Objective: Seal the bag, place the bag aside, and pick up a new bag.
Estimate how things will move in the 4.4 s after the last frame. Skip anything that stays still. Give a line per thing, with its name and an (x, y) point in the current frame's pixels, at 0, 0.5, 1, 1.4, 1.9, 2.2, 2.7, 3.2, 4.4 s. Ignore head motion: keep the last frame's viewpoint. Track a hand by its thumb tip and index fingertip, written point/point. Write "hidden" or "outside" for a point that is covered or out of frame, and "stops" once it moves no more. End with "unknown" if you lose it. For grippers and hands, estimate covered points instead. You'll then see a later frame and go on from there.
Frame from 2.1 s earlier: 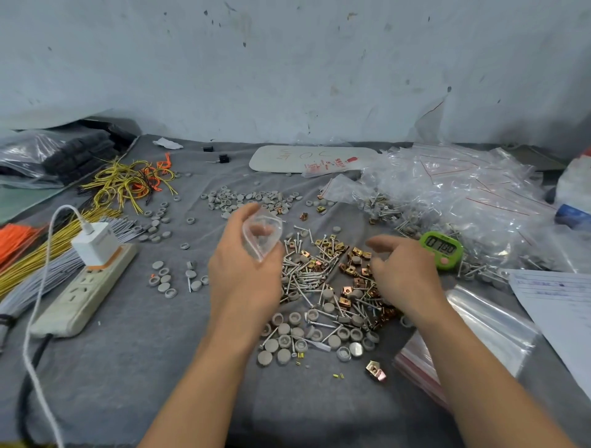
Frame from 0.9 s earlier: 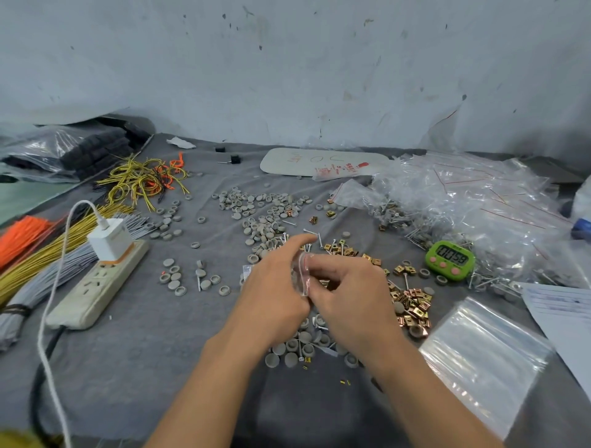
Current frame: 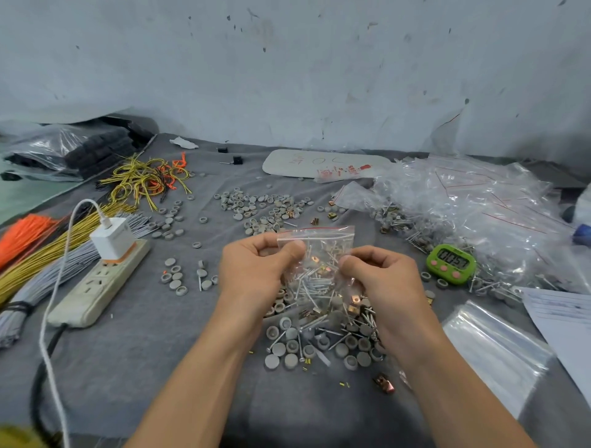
small clear zip bag: (316, 270) (325, 276) (325, 280) (321, 280) (324, 287) (328, 291) stops
left hand: (302, 245)/(300, 245) (302, 245)/(305, 251) (300, 251)/(302, 263) (310, 248)/(308, 248) (325, 254)/(322, 258) (331, 257)/(333, 258) (334, 259)/(337, 255) (318, 259)/(316, 260) (334, 257)/(335, 252)
right hand: (337, 265)/(336, 259) (347, 247)/(347, 251) (346, 244)/(345, 252) (332, 249)/(329, 251) (329, 256)/(326, 260) (328, 254)/(324, 256) (330, 257)/(332, 262) (350, 258)/(355, 263) (332, 255)/(329, 254)

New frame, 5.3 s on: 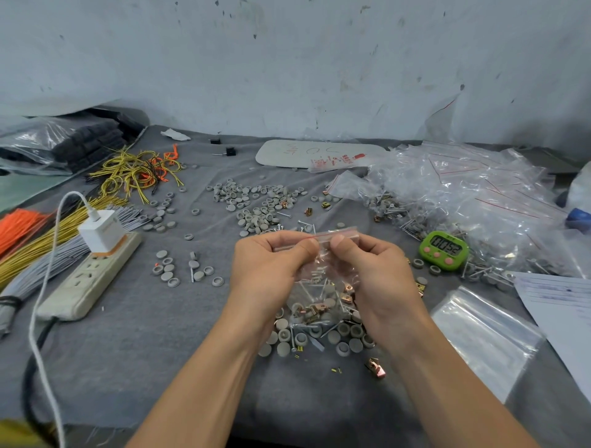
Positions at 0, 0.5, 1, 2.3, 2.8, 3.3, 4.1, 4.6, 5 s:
small clear zip bag: (320, 275) (322, 273) (318, 280) (424, 236) (521, 237) hidden hidden hidden hidden
small clear zip bag: hidden hidden hidden hidden hidden (474, 365) (473, 353) (458, 301) (389, 254)
stack of empty zip bags: (483, 342) (483, 342) (483, 342) (483, 342) (483, 342) (525, 393) (485, 390) (442, 358) (452, 331)
left hand: (317, 245)/(318, 241) (301, 238)/(310, 241) (313, 245)/(314, 246) (417, 283)/(410, 254) (510, 370)/(506, 346) (483, 380)/(495, 364) (470, 376)/(468, 375) (411, 267)/(425, 275) (354, 236)/(362, 239)
right hand: (328, 242)/(320, 243) (346, 232)/(332, 237) (322, 242)/(315, 246) (414, 275)/(409, 269) (496, 278)/(494, 253) (486, 317)/(451, 300) (484, 319)/(452, 303) (450, 319)/(497, 262) (445, 271)/(478, 233)

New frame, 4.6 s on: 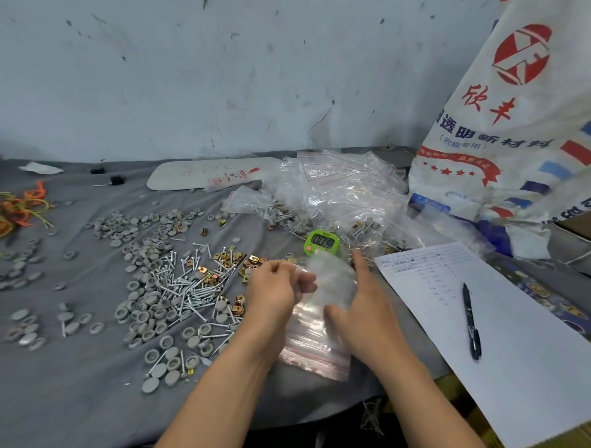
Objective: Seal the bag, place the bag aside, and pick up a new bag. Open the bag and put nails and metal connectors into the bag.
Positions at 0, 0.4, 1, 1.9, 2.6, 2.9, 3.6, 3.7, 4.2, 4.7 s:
small clear zip bag: (323, 288) (259, 262) (192, 307) (162, 277) (159, 316) (160, 309) (159, 282) (160, 280) (164, 293) (178, 271)
stack of empty zip bags: (316, 340) (312, 312) stops
left hand: (288, 268)/(299, 272) (229, 251)/(237, 253) (189, 252)/(204, 265) (181, 301)/(164, 302) (168, 292)/(198, 294) (167, 286)/(173, 296) (142, 286)/(137, 310) (135, 282)/(134, 306) (152, 272)/(139, 292) (196, 311)/(184, 308)
right hand: (325, 304)/(352, 249) (298, 268)/(321, 231) (209, 301)/(206, 303) (146, 289)/(153, 299) (160, 288)/(156, 305) (161, 287)/(159, 302) (162, 295)/(163, 314) (163, 294)/(163, 312) (158, 296)/(160, 291) (178, 301)/(170, 276)

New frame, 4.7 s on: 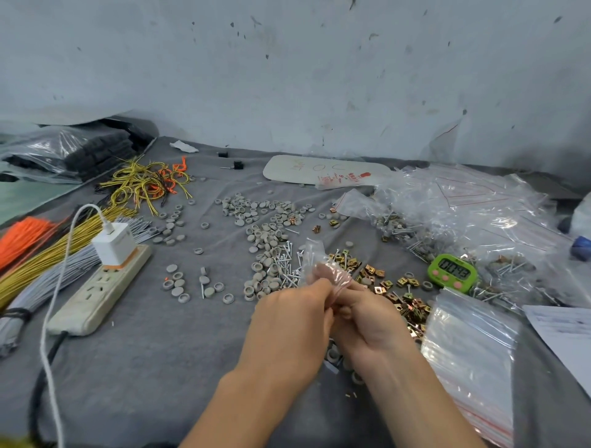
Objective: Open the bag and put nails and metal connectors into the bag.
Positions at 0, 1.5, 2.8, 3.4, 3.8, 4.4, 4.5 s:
small clear zip bag: (323, 268) (241, 280) (226, 244) (259, 262) (260, 259) (245, 254) (247, 258)
left hand: (330, 312)/(324, 307) (234, 300)/(238, 248) (237, 224)/(242, 219) (274, 288)/(259, 247) (277, 273)/(264, 252) (259, 269)/(244, 242) (258, 271)/(246, 244)
right hand: (313, 296)/(310, 270) (295, 278)/(288, 275) (302, 285)/(300, 290) (307, 252)/(307, 247) (293, 237)/(285, 231) (296, 286)/(292, 288) (295, 268)/(293, 271)

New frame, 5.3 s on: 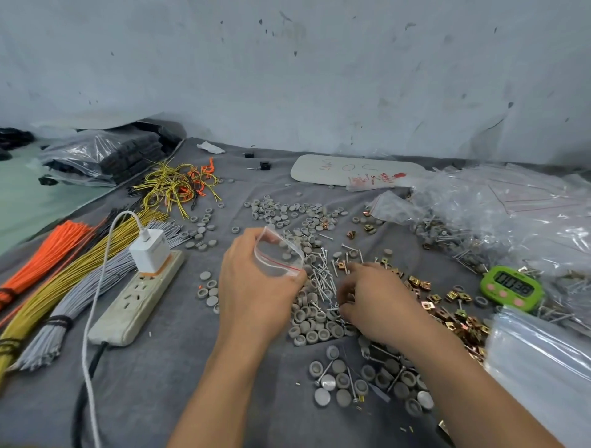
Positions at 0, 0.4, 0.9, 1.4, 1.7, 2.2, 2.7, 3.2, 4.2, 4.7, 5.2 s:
small clear zip bag: (279, 254) (291, 263) (300, 266) (284, 252) (295, 258) (303, 261) (286, 252) (313, 272) (280, 259) (278, 254) (241, 247)
left hand: (299, 268)/(278, 245) (298, 277)/(288, 251) (309, 276)/(297, 257) (304, 261)/(283, 241) (311, 270)/(294, 251) (316, 272)/(304, 254) (305, 260)/(287, 243) (321, 266)/(321, 257) (293, 270)/(278, 249) (304, 266)/(286, 246) (267, 254)/(252, 237)
right hand: (336, 307)/(333, 309) (345, 261)/(343, 263) (331, 255)/(324, 251) (342, 307)/(339, 311) (353, 252)/(351, 259) (346, 247)/(336, 246) (340, 310)/(335, 315) (308, 264)/(296, 261) (326, 282)/(312, 274) (339, 250)/(327, 247) (316, 324)/(309, 322)

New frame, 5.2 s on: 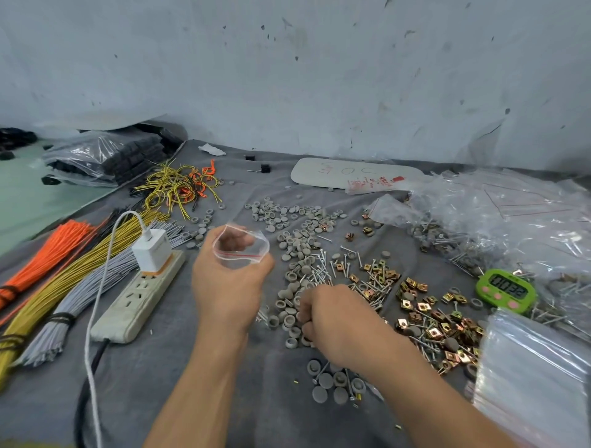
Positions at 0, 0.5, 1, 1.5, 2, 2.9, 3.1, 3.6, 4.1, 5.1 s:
small clear zip bag: (242, 248) (251, 263) (276, 257) (248, 261) (290, 269) (292, 271) (291, 272) (233, 250) (294, 269) (279, 259)
left hand: (268, 255)/(253, 237) (277, 254)/(265, 239) (303, 270)/(290, 243) (268, 253)/(253, 229) (310, 276)/(309, 250) (304, 276)/(299, 249) (306, 281)/(304, 254) (261, 258)/(242, 232) (310, 280)/(307, 251) (298, 273)/(287, 242)
right hand: (314, 323)/(308, 321) (315, 257)/(309, 257) (327, 234)/(317, 230) (308, 332)/(302, 334) (293, 261)/(279, 248) (302, 262)/(294, 244) (302, 263)/(284, 249) (277, 336)/(278, 332) (297, 271)/(296, 267) (317, 260)/(316, 250)

